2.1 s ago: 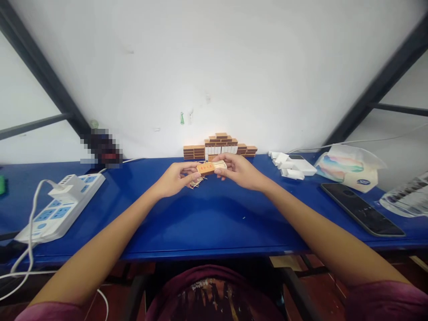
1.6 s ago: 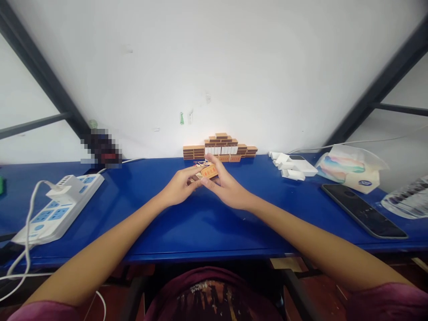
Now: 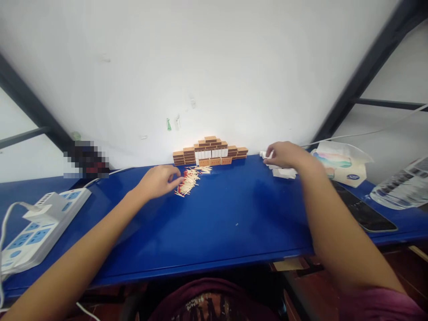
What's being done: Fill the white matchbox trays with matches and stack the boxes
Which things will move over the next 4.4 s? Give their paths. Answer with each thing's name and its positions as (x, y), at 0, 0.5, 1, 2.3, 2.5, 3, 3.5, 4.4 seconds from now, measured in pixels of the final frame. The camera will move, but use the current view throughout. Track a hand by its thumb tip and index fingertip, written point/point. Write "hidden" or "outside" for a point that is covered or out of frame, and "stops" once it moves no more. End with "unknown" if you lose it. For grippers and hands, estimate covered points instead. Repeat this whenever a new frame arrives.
white matchbox tray: (270, 161) (276, 163) (211, 184) (197, 201) stops
small bunch of matches: hidden hidden (203, 170) (205, 170) (208, 176) (213, 189) (214, 189) (217, 189)
left hand: (182, 179)/(179, 179) (182, 188)/(181, 188) (189, 198)/(186, 191) (197, 208)/(195, 200) stops
right hand: (264, 161)/(266, 158) (280, 165)/(278, 163) (221, 187)/(222, 191) (205, 173)/(209, 174) (211, 178)/(214, 178) (215, 192)/(221, 191) (215, 190)/(219, 188) (217, 184)/(222, 187)

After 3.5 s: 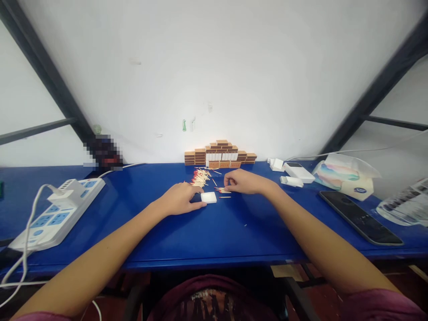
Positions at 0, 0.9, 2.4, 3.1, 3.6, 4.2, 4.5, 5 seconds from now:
right hand: (224, 191)/(228, 190) (226, 185)/(231, 188) (214, 195)/(215, 198) (227, 195)/(228, 192) (221, 191)/(224, 193) (225, 192)/(228, 188) (225, 192)/(229, 192) (227, 192)/(230, 194)

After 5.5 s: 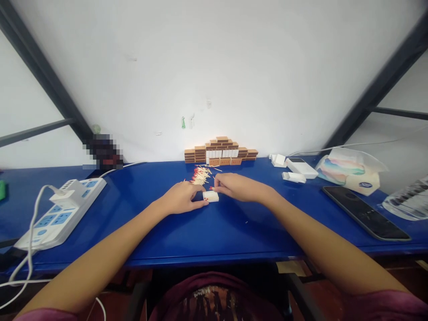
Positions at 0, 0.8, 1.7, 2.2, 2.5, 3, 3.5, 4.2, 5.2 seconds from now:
small bunch of matches: (213, 189) (212, 198) hidden hidden hidden hidden hidden hidden hidden
red-tipped match: hidden hidden hidden (224, 197) (224, 197) (224, 197) (225, 194) (210, 194) hidden
right hand: (215, 190)/(219, 191) (214, 196)/(215, 197) (216, 196)/(216, 199) (226, 198)/(228, 189) (228, 193)/(231, 195) (223, 193)/(232, 193) (233, 195)/(233, 196) (213, 194)/(212, 197) (220, 180)/(220, 182)

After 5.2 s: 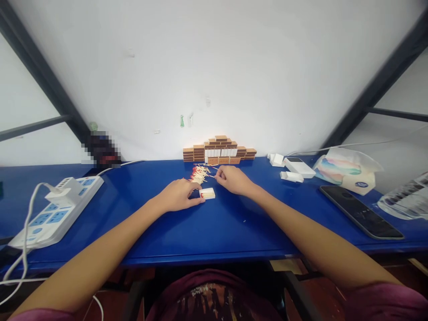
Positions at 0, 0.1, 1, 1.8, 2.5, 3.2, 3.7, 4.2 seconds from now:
red-tipped match: (213, 177) (214, 185) hidden hidden hidden hidden hidden hidden
right hand: (218, 178)/(218, 180) (214, 187)/(216, 190) (202, 162)/(203, 161) (199, 166)/(199, 165) (210, 187)/(213, 190) (218, 169)/(221, 172) (216, 165)/(217, 166) (218, 168)/(221, 170)

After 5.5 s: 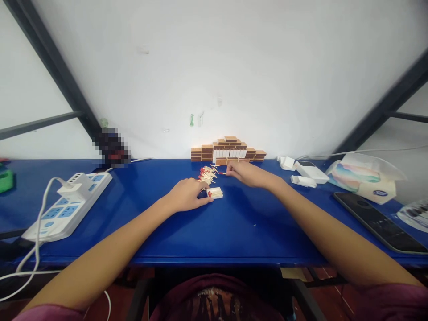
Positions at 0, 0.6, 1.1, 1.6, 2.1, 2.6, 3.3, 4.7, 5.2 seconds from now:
red-tipped match: (223, 174) (214, 190) hidden hidden hidden hidden hidden hidden hidden
right hand: (228, 173)/(228, 176) (217, 194)/(219, 190) (222, 193)/(226, 196) (223, 193)/(223, 193) (220, 194)/(223, 197) (218, 193)/(221, 196) (219, 193)/(218, 195) (218, 169)/(221, 170) (219, 172)/(222, 173)

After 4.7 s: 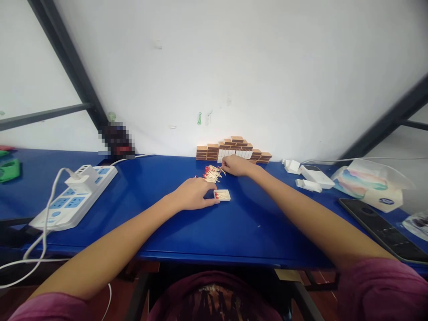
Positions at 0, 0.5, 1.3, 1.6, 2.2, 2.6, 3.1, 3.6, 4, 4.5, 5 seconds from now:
small bunch of matches: (222, 171) (223, 173) (226, 172) (231, 181) stops
right hand: (222, 167)/(224, 169) (223, 170)/(226, 171) (231, 172)/(233, 175) (236, 177)/(237, 179) (244, 180)/(243, 182) (241, 183)/(241, 183) (238, 178)/(239, 181) (242, 178)/(243, 179) (235, 178)/(237, 181) (236, 177)/(237, 179) (240, 169)/(237, 169)

